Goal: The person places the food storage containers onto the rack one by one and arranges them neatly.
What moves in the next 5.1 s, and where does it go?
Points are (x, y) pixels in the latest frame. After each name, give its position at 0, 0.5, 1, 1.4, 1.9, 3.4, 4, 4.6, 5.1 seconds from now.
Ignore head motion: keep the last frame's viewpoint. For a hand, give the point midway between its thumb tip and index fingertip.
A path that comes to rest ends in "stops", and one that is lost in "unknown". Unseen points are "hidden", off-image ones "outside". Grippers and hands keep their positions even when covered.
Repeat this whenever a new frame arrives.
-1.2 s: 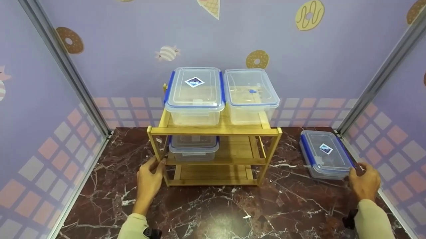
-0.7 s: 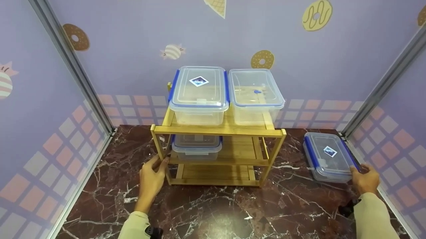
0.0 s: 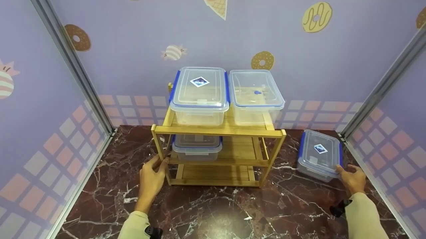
clear food container with blue clips and diamond label: (320, 155) (316, 156) (314, 162) (314, 162) (314, 163) (317, 196) (291, 205) (262, 200) (252, 188)
right hand: (340, 163) (330, 161) (322, 165) (322, 165) (324, 165) (337, 206) (316, 216) (284, 204) (272, 188)

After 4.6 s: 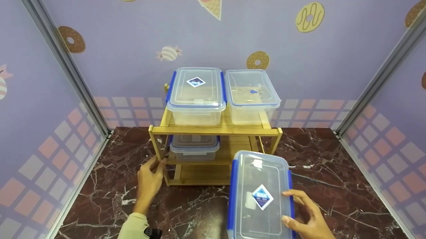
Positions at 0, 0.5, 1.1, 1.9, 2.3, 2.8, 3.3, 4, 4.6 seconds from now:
clear food container with blue clips and diamond label: (260, 198) (250, 186) (246, 176) (246, 167) (246, 165) (245, 158) (245, 155) (245, 148) (244, 146)
right hand: (282, 201) (270, 186) (264, 173) (261, 164) (260, 171) (260, 167) (259, 165) (255, 165) (250, 162)

